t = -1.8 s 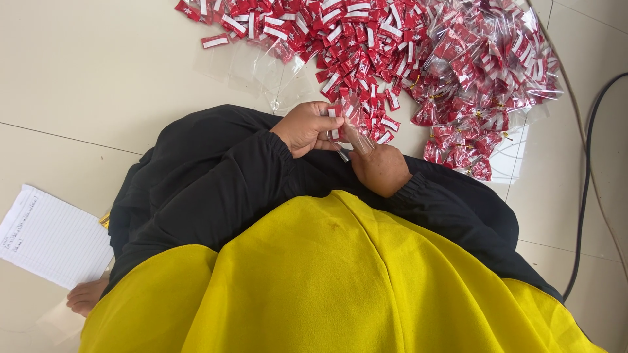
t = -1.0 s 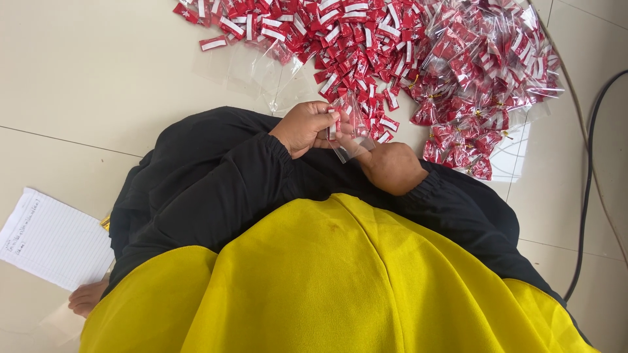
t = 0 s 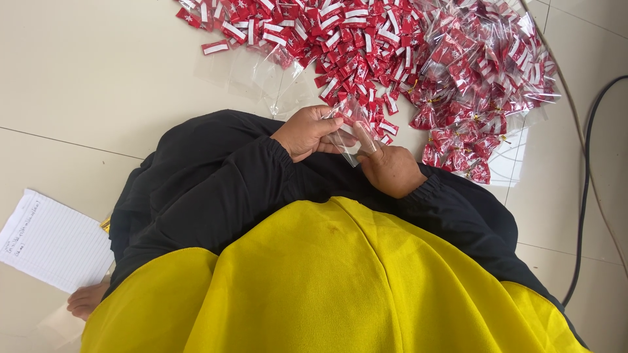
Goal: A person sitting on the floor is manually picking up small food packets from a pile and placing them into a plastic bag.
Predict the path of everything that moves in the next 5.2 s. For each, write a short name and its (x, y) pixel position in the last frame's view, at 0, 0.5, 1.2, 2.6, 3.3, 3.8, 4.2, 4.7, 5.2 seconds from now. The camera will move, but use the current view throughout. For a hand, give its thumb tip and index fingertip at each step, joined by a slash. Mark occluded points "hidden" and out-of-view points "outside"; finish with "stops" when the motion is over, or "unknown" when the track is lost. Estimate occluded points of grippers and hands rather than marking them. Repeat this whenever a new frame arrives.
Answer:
clear plastic bag: (352, 137) (355, 140) (338, 119) (341, 117) (345, 115) (345, 116) (349, 123) (353, 131) (354, 150)
red and white food packet: (342, 127) (336, 140) (320, 120) (325, 115) (329, 118) (331, 118) (335, 127) (342, 141) (339, 152)
red and white food packet: (385, 141) (385, 141) (381, 146) (364, 132) (352, 114) (352, 112) (356, 119) (350, 127) (346, 145)
left hand: (341, 119)/(343, 120) (342, 124)/(351, 122) (325, 113)/(316, 104) (323, 102)/(320, 101) (329, 107)/(326, 106) (329, 107)/(327, 105) (337, 114)/(336, 108) (344, 135)/(347, 119) (344, 129)/(348, 131)
right hand: (360, 160)/(360, 144) (362, 166)/(347, 141) (399, 152)/(390, 153) (369, 144)/(374, 135) (375, 148)/(369, 130) (374, 151)/(366, 130) (370, 152)/(356, 129) (371, 154)/(365, 125) (368, 164)/(353, 138)

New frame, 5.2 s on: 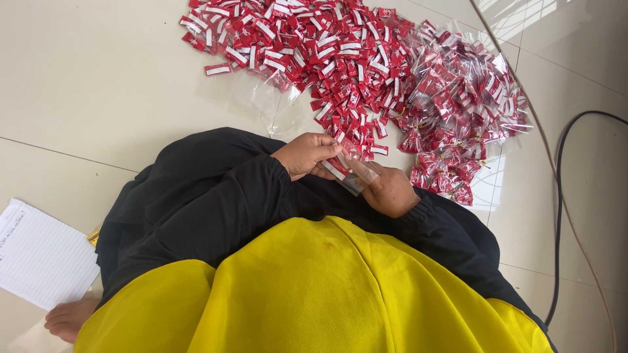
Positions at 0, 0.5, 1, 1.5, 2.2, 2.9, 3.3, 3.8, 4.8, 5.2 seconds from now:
clear plastic bag: (348, 169) (335, 137) (337, 141) (335, 141) (340, 140) (345, 145) (346, 147) (345, 153) (344, 154) (348, 165)
red and white food packet: (334, 170) (322, 147) (327, 151) (325, 149) (328, 152) (332, 154) (331, 156) (335, 164) (335, 165) (339, 175)
red and white food packet: (341, 164) (326, 134) (326, 134) (324, 132) (328, 132) (335, 132) (336, 136) (342, 147) (342, 149) (340, 157)
red and white food packet: (379, 150) (379, 150) (379, 149) (396, 141) (378, 151) (380, 155) (380, 155) (364, 153) (352, 148) (350, 153)
left hand: (339, 148)/(343, 150) (317, 123)/(321, 127) (330, 136)/(326, 131) (328, 137)/(327, 128) (330, 137)/(328, 132) (334, 139)/(334, 136) (333, 140)/(335, 138) (337, 143)/(339, 146) (338, 145)/(340, 145) (342, 161)/(346, 153)
right hand: (361, 182)/(348, 157) (394, 154)/(388, 145) (385, 162)/(381, 148) (400, 148)/(393, 144) (385, 156)/(390, 153) (394, 154)/(388, 161) (390, 159)/(386, 166) (377, 159)/(369, 161) (378, 164)/(355, 159) (372, 164)/(347, 159)

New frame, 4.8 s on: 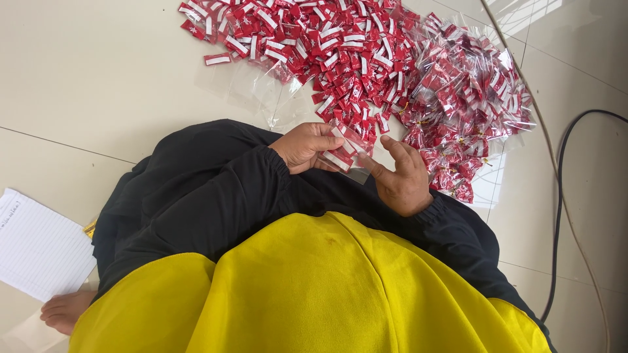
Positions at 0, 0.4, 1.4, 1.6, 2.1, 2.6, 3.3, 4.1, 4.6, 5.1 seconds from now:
clear plastic bag: (346, 150) (350, 161) (346, 172) (346, 174) (345, 175) (347, 167) (346, 167) (346, 161) (345, 169) (354, 168)
red and white food packet: (337, 161) (341, 171) (331, 175) (331, 178) (330, 180) (333, 173) (336, 174) (335, 171) (337, 179) (348, 178)
red and white food packet: (343, 144) (342, 153) (336, 165) (335, 167) (335, 168) (342, 162) (340, 162) (340, 158) (338, 167) (348, 166)
red and white food packet: (355, 143) (352, 149) (353, 160) (353, 163) (351, 164) (350, 155) (349, 154) (346, 150) (341, 157) (348, 158)
left hand: (340, 141)/(342, 140) (344, 157)/(347, 148) (341, 152)/(342, 156) (342, 155)/(343, 159) (341, 155)/(343, 160) (338, 147)/(342, 150) (342, 150)/(345, 153) (339, 147)/(343, 148) (340, 159)/(342, 155) (332, 155)/(332, 150)
right hand: (380, 161)/(358, 155) (374, 161)/(349, 154) (371, 172)/(345, 171) (371, 171)/(342, 172) (366, 172)/(339, 173) (380, 169)/(360, 161) (375, 170)/(352, 169) (380, 166)/(360, 157) (377, 168)/(354, 162) (379, 171)/(383, 142)

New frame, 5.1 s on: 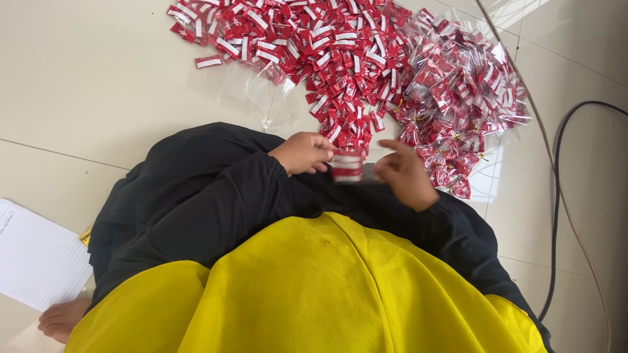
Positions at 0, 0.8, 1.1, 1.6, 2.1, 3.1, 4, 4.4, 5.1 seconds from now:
clear plastic bag: hidden (268, 84) (268, 82) (248, 74) (350, 133) (320, 150) (316, 145) (313, 139) (311, 135)
red and white food packet: (377, 122) (377, 122) (377, 122) (377, 122) (377, 122) (377, 122) (382, 133) (384, 139) (340, 154)
left hand: (331, 155)/(331, 150) (273, 122)/(275, 103) (262, 95)/(268, 83) (249, 76)/(247, 79) (345, 147)/(342, 146) (321, 130)/(321, 135) (319, 136)/(318, 134) (313, 127)/(312, 126) (307, 118)/(307, 121)
right hand: (378, 169)/(382, 140) (393, 168)/(389, 158) (391, 173)/(387, 164) (394, 168)/(389, 160) (374, 156)/(381, 131) (357, 172)/(352, 167) (391, 148)/(385, 145) (389, 150)/(383, 147) (350, 171)/(341, 160)

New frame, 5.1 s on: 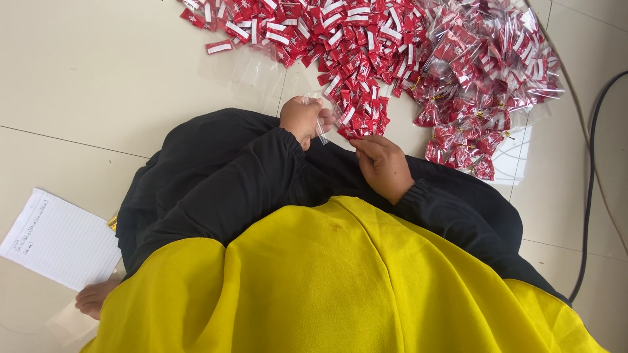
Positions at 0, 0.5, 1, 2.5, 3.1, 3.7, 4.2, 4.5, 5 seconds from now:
clear plastic bag: (321, 118) (344, 124) (339, 116) (343, 119) (343, 121) (340, 118) (344, 123) (345, 120) (353, 126)
red and white food packet: (348, 134) (370, 142) (358, 136) (344, 114) (342, 115) (338, 112) (345, 118) (343, 114) (355, 122)
red and white food packet: hidden hidden hidden (374, 138) (371, 129) (380, 132) (349, 139) (348, 134) (342, 133)
left hand: (316, 100)/(316, 103) (344, 109)/(341, 111) (329, 96)/(327, 101) (331, 98)/(327, 104) (328, 99)/(325, 106) (325, 95)/(322, 102) (333, 101)/(331, 106) (330, 99)/(329, 104) (346, 114)/(344, 110)
right hand: (360, 152)/(351, 141) (380, 139)/(374, 134) (369, 142)/(367, 145) (378, 158)/(365, 145) (373, 143)/(368, 135) (385, 139)/(388, 132) (362, 146)/(359, 135) (367, 151)/(360, 137) (366, 150)/(346, 135)

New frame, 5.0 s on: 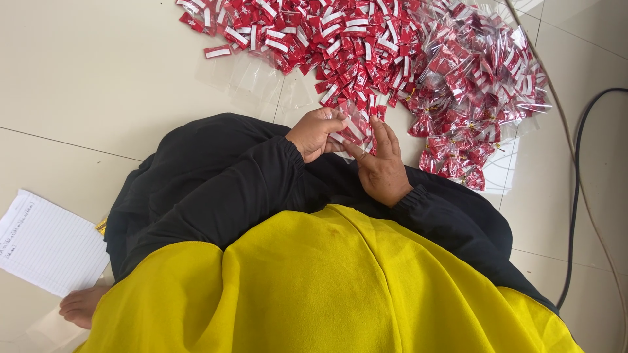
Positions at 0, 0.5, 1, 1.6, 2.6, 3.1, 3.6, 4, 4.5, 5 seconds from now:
clear plastic bag: (350, 132) (340, 116) (339, 118) (339, 117) (342, 116) (341, 116) (342, 117) (349, 127) (347, 117) (348, 119)
red and white food packet: (353, 128) (343, 110) (341, 110) (340, 111) (344, 111) (343, 111) (345, 112) (351, 123) (347, 113) (348, 112)
red and white food packet: (339, 138) (339, 126) (336, 127) (335, 126) (338, 129) (336, 128) (339, 130) (343, 138) (341, 131) (342, 130)
red and white food packet: hidden (386, 146) (381, 148) (366, 155) (370, 136) (367, 137) (367, 137) (372, 136) (379, 134) (372, 136)
left hand: (344, 121)/(342, 116) (331, 112)/(328, 102) (329, 111)/(327, 101) (328, 111)/(325, 102) (332, 111)/(331, 104) (329, 110)/(327, 104) (334, 111)/(332, 105) (340, 121)/(340, 113) (335, 113)/(333, 104) (335, 113)/(331, 105)
right hand: (363, 156)/(344, 141) (358, 161)/(344, 156) (376, 152)/(374, 142) (369, 158)/(366, 148) (372, 143)/(375, 137) (370, 145)/(373, 139) (370, 144)/(373, 140) (375, 141)/(379, 137) (382, 144)/(390, 141) (375, 145)/(382, 142)

